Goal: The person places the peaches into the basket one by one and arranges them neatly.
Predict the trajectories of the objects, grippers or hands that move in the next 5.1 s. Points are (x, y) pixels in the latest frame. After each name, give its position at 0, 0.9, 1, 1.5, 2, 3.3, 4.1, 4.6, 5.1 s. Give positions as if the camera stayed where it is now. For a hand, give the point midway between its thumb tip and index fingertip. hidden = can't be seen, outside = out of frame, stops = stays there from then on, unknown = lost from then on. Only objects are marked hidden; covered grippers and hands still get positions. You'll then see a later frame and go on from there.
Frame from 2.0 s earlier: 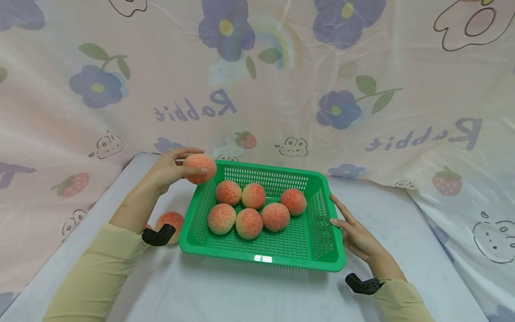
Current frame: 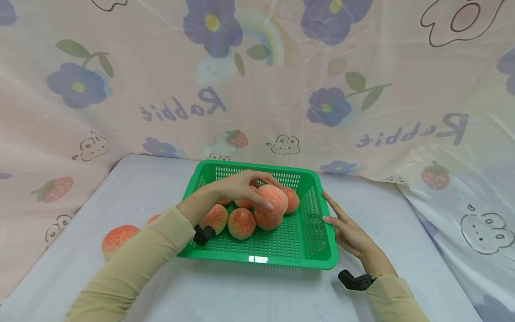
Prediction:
orange-pink peach: (270, 202) (291, 227) (292, 233) (295, 242) stops
left hand: (280, 200) (301, 228) (302, 233) (307, 243) (309, 230) (274, 180) (221, 175) (192, 179) (174, 188)

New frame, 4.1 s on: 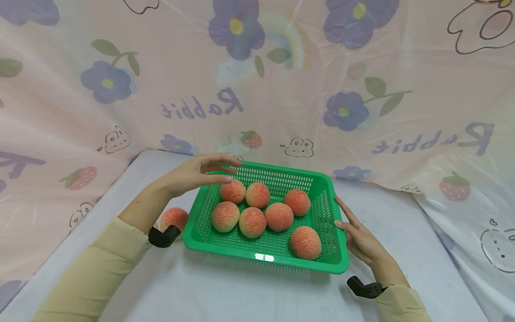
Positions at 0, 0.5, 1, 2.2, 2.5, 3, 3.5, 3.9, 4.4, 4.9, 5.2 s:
orange-yellow peach: (174, 223) (174, 223) (174, 223) (174, 223) (174, 223) (178, 225) (171, 209) (169, 200) (181, 189) (205, 192) (219, 195)
left hand: (237, 174) (209, 176) (191, 184) (187, 207) (187, 211) (187, 215) (176, 198) (172, 190) (183, 179) (208, 181) (222, 184)

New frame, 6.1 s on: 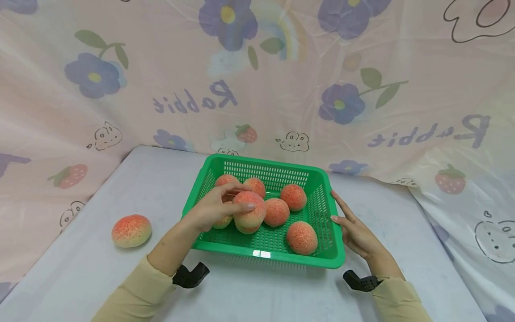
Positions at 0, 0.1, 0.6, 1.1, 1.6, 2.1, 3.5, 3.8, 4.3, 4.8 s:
orange-yellow peach: (249, 209) (251, 211) (267, 224) (271, 236) stops
left hand: (253, 199) (256, 201) (273, 214) (275, 217) (268, 213) (256, 207) (193, 196) (182, 197) (157, 199) (146, 201)

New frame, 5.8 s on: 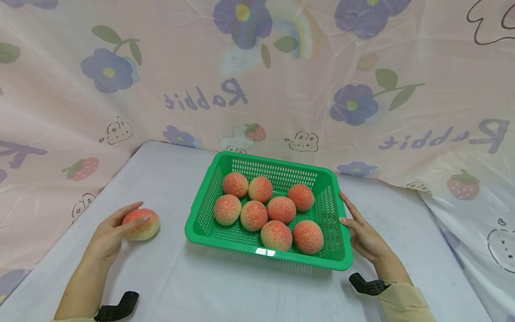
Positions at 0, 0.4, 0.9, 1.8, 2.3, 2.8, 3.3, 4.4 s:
orange-yellow peach: (141, 224) (141, 224) (141, 224) (156, 198) (184, 180) (208, 179) (227, 195) (236, 228)
left hand: (146, 209) (146, 214) (147, 214) (161, 188) (189, 171) (213, 171) (233, 189) (244, 202)

